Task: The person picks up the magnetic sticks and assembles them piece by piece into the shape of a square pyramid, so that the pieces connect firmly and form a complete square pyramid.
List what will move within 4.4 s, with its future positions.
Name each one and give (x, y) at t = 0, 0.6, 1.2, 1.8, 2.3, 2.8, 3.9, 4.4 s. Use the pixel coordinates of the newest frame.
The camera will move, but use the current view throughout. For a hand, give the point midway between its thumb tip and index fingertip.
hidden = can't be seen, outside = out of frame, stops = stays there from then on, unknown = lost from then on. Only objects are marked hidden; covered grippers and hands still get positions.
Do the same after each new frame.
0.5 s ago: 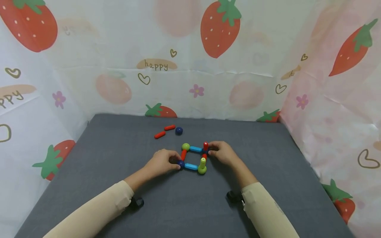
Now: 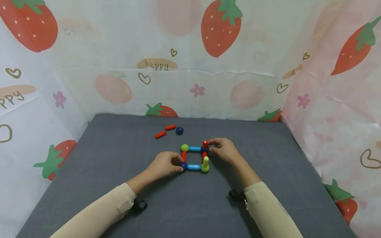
left hand: (182, 163) (183, 165) (185, 166) (183, 164) (175, 148) (167, 135) (162, 133) (163, 134)
right hand: (204, 144) (207, 157) (206, 163) stops

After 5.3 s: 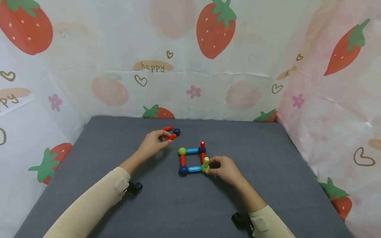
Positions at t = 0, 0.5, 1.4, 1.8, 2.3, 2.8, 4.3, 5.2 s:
red magnetic stick: (171, 138) (178, 148) (183, 164) (183, 163) (183, 164) (183, 165) (204, 164) (208, 164)
left hand: (171, 138) (177, 148) (181, 163) (181, 163) (179, 149) (182, 149) (179, 165) (183, 168)
right hand: (203, 164) (203, 164) (203, 164) (203, 164) (203, 165) (203, 164) (201, 146) (205, 164)

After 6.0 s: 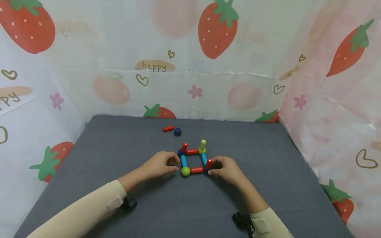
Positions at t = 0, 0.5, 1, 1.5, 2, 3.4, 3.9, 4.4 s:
red magnetic stick: (168, 129) (168, 129) (168, 129) (169, 128) (169, 128) (171, 134) (178, 149) (183, 160)
left hand: (178, 162) (166, 135) (165, 127) (168, 127) (169, 128) (172, 135) (178, 149) (183, 160)

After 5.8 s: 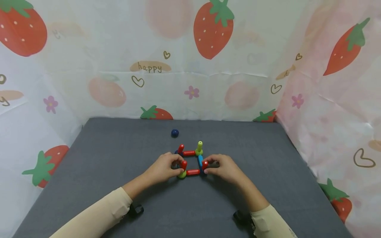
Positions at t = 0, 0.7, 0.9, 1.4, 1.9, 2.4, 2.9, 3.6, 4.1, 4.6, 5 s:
red magnetic stick: (205, 165) (200, 162) (199, 162) (199, 162) (198, 161) (199, 165) stops
left hand: (183, 165) (186, 164) (186, 163) (186, 163) (186, 163) (178, 151) (182, 147) (184, 152) (185, 154) stops
right hand: (200, 164) (195, 161) (195, 160) (195, 160) (195, 158) (200, 144) (196, 144) (193, 150) (193, 153) stops

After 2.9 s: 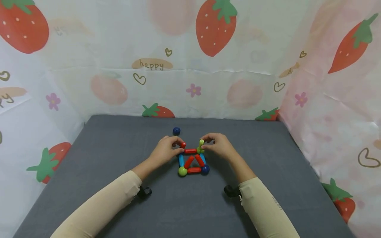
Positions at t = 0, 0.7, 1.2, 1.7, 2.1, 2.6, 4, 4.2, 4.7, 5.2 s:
left hand: (183, 145) (185, 150) (187, 153) (187, 153) (187, 153) (188, 153) (181, 141) (179, 135) (176, 128) (177, 129)
right hand: (198, 142) (195, 148) (194, 152) (193, 153) (194, 152) (202, 156) (203, 168) stops

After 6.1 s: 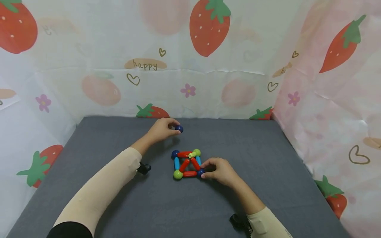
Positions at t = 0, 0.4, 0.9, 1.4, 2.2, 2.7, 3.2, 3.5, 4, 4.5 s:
dark blue magnetic ball: (179, 130) (183, 137) (186, 147) (189, 154) stops
left hand: (179, 128) (183, 136) (185, 145) (187, 152) stops
right hand: (198, 168) (198, 168) (198, 168) (198, 168) (197, 168) (196, 163) (189, 152) stops

